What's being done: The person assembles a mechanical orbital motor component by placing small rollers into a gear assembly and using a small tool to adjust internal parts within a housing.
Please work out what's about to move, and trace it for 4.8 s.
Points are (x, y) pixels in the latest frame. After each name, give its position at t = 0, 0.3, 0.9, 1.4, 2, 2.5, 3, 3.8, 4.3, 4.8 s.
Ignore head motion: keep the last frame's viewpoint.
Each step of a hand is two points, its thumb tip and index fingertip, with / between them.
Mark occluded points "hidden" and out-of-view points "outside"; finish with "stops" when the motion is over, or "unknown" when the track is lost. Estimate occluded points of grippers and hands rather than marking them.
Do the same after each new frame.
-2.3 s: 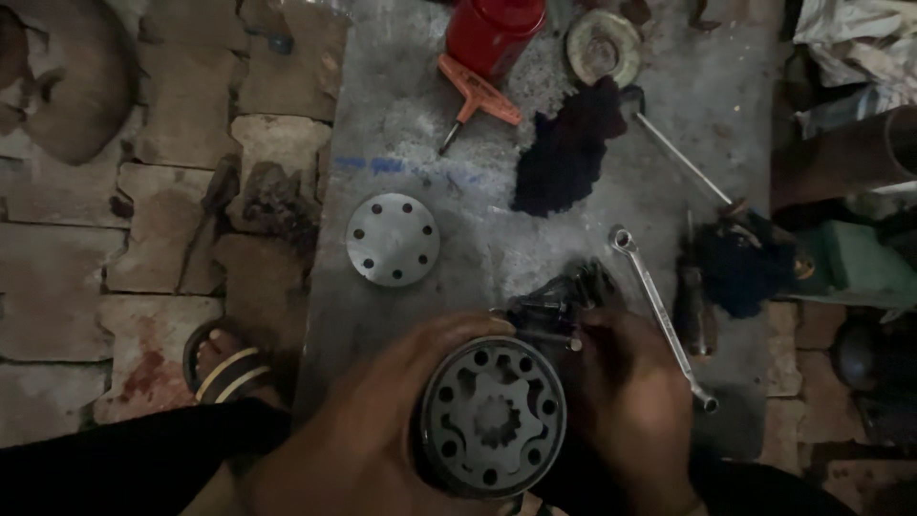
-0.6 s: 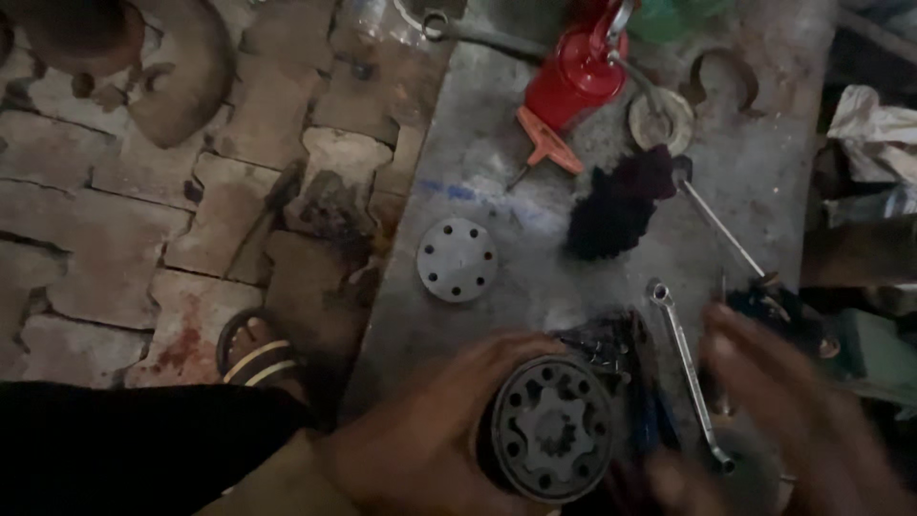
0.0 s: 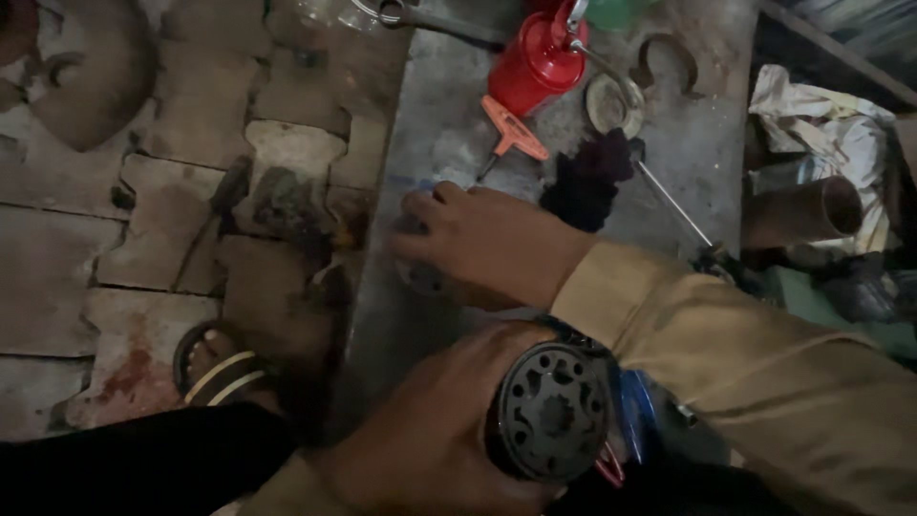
orbital motor housing with gear set: (552, 413) (544, 412) (539, 403) (504, 413) hidden hidden hidden hidden hidden hidden
round end cap with holes and label: (426, 258) (427, 252) (672, 417) (586, 403) (565, 408) (561, 412) (553, 424) (548, 447) hidden hidden
left hand: (551, 497)/(560, 339) (549, 495)/(551, 334) (546, 491)/(551, 325) (551, 487)/(549, 323) (535, 486)/(546, 325) (528, 470)/(535, 332) (524, 450)/(529, 340) (516, 432)/(538, 371) unknown
right hand: (466, 283)/(398, 248) (445, 280)/(398, 234) (586, 469)/(730, 350) (568, 438)/(643, 381) (601, 405)/(574, 327) (594, 409)/(585, 359) (587, 418)/(580, 376) (538, 402)/(534, 405) unknown

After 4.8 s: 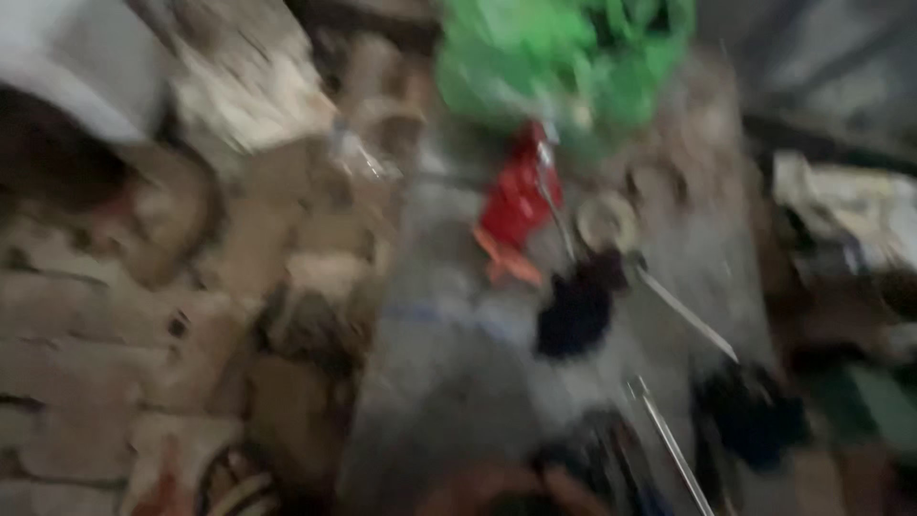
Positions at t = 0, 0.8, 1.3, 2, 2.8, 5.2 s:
dark steel bolt: hidden hidden (666, 501) outside outside hidden
right hand: outside/(541, 505) outside/(596, 445) outside/(656, 474) outside outside unknown

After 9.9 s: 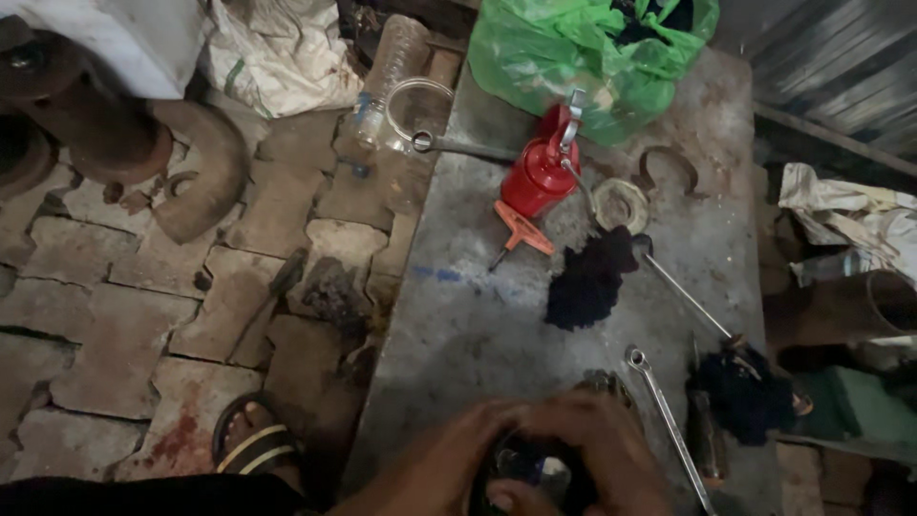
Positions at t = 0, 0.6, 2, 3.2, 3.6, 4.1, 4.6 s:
round end cap with holes and label: (533, 473) (504, 476) hidden (531, 488) (526, 497) (521, 502) (511, 505)
left hand: (499, 478)/(522, 411) outside/(513, 407) (483, 482)/(502, 400) (522, 479)/(538, 394) outside/(548, 406) outside/(546, 412) outside/(548, 412)
right hand: (502, 481)/(530, 442) (490, 488)/(517, 443) (494, 489)/(494, 448) (534, 467)/(543, 419) (534, 466)/(543, 413) (513, 465)/(538, 425) (521, 459)/(540, 422)

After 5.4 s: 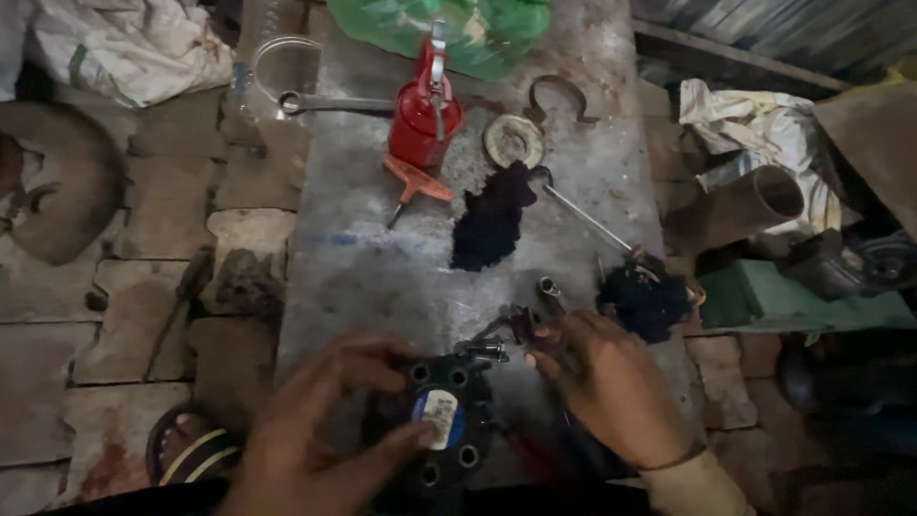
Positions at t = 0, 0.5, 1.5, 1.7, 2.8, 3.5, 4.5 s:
orbital motor housing with gear set: (401, 437) (391, 468) (416, 468) (404, 472) (416, 462) (416, 467) (407, 482)
dark steel bolt: (484, 350) (483, 357) (533, 449) (462, 467) (433, 473) stops
dark steel bolt: hidden hidden hidden (484, 345) (484, 345) (476, 349) (480, 456)
left hand: (421, 433)/(399, 392) (391, 427)/(402, 399) (424, 410)/(404, 385) (416, 414)/(404, 387) (437, 471)/(407, 413) (434, 490)/(421, 440) (458, 495)/(420, 446)
right hand: (539, 363)/(546, 337) (506, 380)/(499, 354) (553, 465)/(561, 390) (472, 475)/(479, 431) (486, 459)/(524, 407) (487, 364)/(493, 341) (496, 468)/(501, 439)

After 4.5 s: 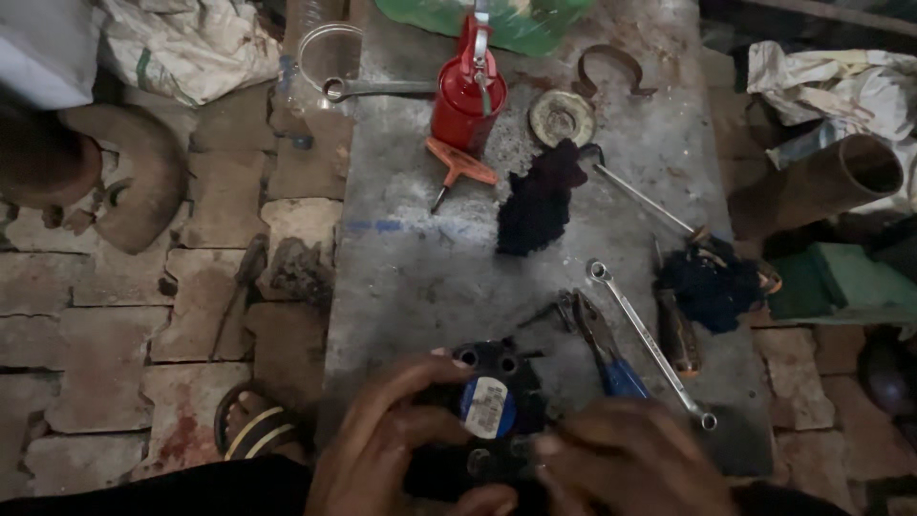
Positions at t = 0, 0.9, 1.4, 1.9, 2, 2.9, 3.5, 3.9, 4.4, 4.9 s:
orbital motor housing with gear set: (451, 470) (455, 475) (445, 472) (445, 470) (444, 463) (461, 470) (471, 475) (472, 479) (481, 473) (466, 483)
round end cap with holes and label: (486, 406) (479, 407) (472, 410) (481, 405) (487, 404) (476, 402) (467, 401) (476, 401) stops
dark steel bolt: hidden hidden hidden (532, 339) (580, 340) (434, 385) (423, 384) (432, 383) (443, 386) (435, 389)
dark steel bolt: (539, 315) (539, 315) (539, 315) (539, 315) (539, 315) (539, 315) (539, 315) (536, 320) (529, 346) (515, 354)
left hand: (504, 486)/(464, 434) (490, 490)/(471, 436) (493, 497)/(455, 435) (490, 487)/(431, 394) (472, 459)/(422, 390) (422, 430)/(407, 395) (435, 451)/(422, 399) (444, 454)/(427, 407) (463, 452)/(434, 418) (438, 449)/(434, 421)
right hand: (544, 460)/(549, 431) (526, 485)/(525, 441) (573, 361)/(587, 334) (551, 370)/(527, 329) (561, 355)/(555, 318) (461, 461)/(468, 423) (570, 344)/(562, 303) (573, 351)/(557, 310) (538, 371)/(575, 324) (517, 399)/(517, 368)

